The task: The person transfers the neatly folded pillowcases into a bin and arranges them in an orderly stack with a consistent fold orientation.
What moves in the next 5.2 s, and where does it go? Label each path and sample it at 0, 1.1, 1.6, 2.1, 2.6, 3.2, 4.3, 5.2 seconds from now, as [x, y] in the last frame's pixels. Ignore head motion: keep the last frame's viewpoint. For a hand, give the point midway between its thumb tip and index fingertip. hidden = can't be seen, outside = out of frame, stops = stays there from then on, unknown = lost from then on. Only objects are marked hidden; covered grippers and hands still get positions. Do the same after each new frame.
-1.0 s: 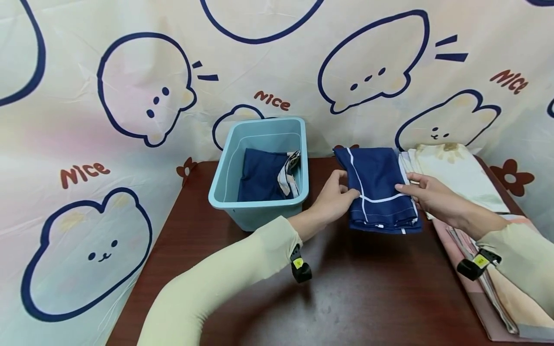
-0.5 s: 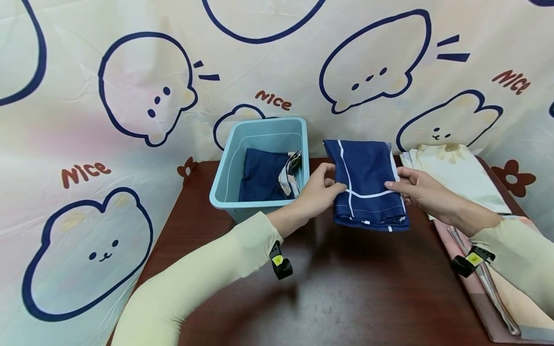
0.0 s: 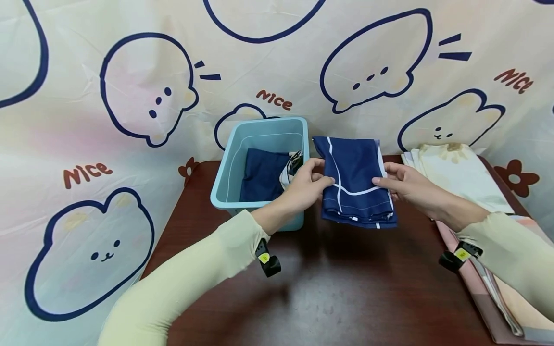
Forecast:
folded navy pillowcase with white lines: [356, 181] [330, 178] [318, 177] [307, 172] [298, 166] [289, 162] [272, 154] [260, 156]
left hand: [326, 170] [299, 169] [288, 168] [276, 162] [266, 158] [258, 154] [244, 145] [235, 150]
right hand: [366, 175] [345, 174] [334, 173] [324, 169] [313, 164] [303, 160] [288, 150] [274, 147]

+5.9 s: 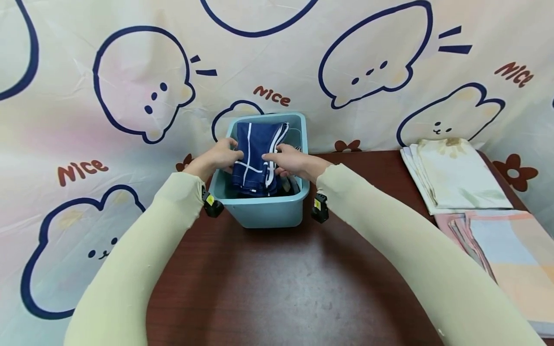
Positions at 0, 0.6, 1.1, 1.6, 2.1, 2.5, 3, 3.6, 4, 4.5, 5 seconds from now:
folded navy pillowcase with white lines: [257, 158] [258, 162] [258, 161] [260, 170] [265, 173] stops
left hand: [235, 153] [241, 160] [243, 158] [245, 157] [247, 153] [244, 148] [255, 151] [264, 154] [272, 157] [285, 165] [295, 177]
right hand: [264, 150] [262, 154] [263, 153] [262, 153] [258, 153] [260, 149] [267, 141] [280, 148] [290, 155] [308, 163] [327, 178]

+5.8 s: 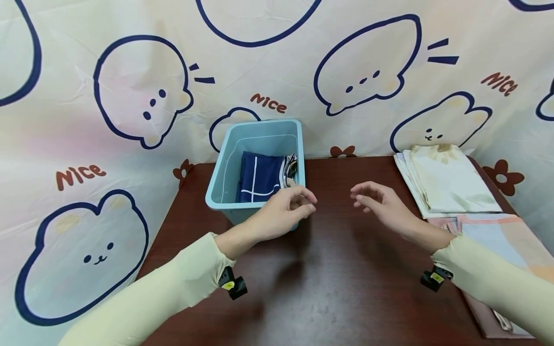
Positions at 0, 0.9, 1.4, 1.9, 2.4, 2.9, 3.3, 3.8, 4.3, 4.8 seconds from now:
left hand: [310, 206] [324, 222] [330, 227] [332, 232] [337, 240] [340, 245] [342, 247] [347, 247] [349, 250] [351, 252]
right hand: [348, 194] [372, 206] [389, 205] [410, 213] [438, 225] [432, 234] [436, 233] [414, 231] [387, 229] [367, 223]

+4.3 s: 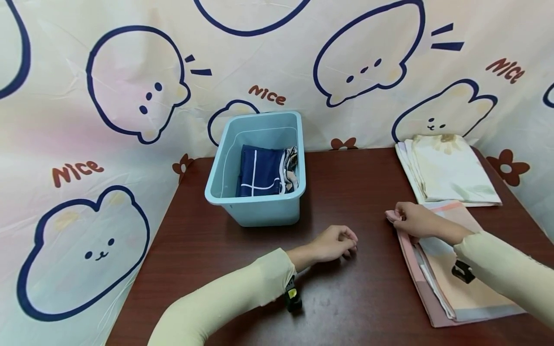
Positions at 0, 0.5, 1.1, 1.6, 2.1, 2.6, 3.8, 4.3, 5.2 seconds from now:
folded pink and peach plaid pillowcase: [450, 263] [450, 263] [450, 263] [450, 263] [450, 263] [450, 263] [426, 251] [419, 258] [408, 258]
left hand: [350, 243] [352, 245] [361, 246] [365, 244] [368, 242] [369, 242] [385, 248] [382, 250] [372, 239]
right hand: [389, 221] [369, 215] [392, 206] [412, 203] [431, 205] [443, 220] [432, 232] [427, 234] [418, 226]

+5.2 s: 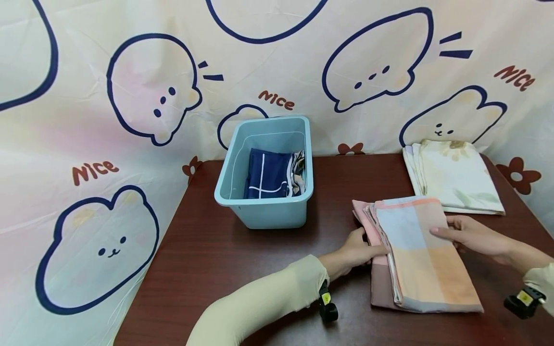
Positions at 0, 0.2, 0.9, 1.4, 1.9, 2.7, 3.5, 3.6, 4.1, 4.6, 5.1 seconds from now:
folded pink and peach plaid pillowcase: [416, 254] [416, 254] [408, 250] [399, 243] [397, 236] [392, 226] [383, 215] [381, 213] [371, 209] [360, 201] [348, 190]
left hand: [379, 244] [376, 251] [367, 245] [361, 233] [360, 224] [355, 215] [345, 204] [345, 202] [332, 195] [319, 185] [310, 173]
right hand: [425, 232] [423, 229] [416, 225] [416, 223] [416, 216] [411, 207] [401, 192] [400, 192] [390, 186] [379, 180] [370, 166]

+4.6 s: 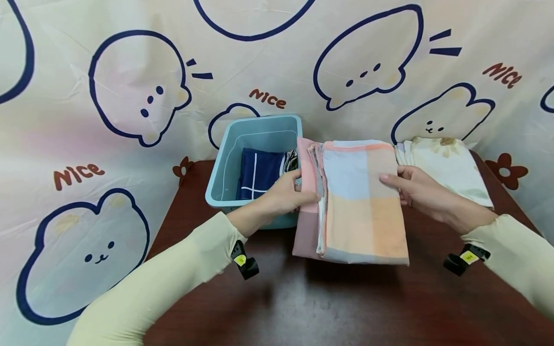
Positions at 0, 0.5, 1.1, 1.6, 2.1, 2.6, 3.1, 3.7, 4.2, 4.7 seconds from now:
folded pink and peach plaid pillowcase: [352, 201] [340, 190] [325, 176] [305, 168] [290, 163] [278, 158] [264, 147] [252, 137] [255, 145] [258, 155]
left hand: [312, 184] [302, 173] [286, 160] [270, 151] [257, 148] [245, 144] [232, 135] [220, 121] [225, 131] [230, 143]
right hand: [372, 179] [362, 164] [349, 154] [331, 146] [316, 142] [304, 135] [290, 126] [278, 119] [277, 132] [277, 142]

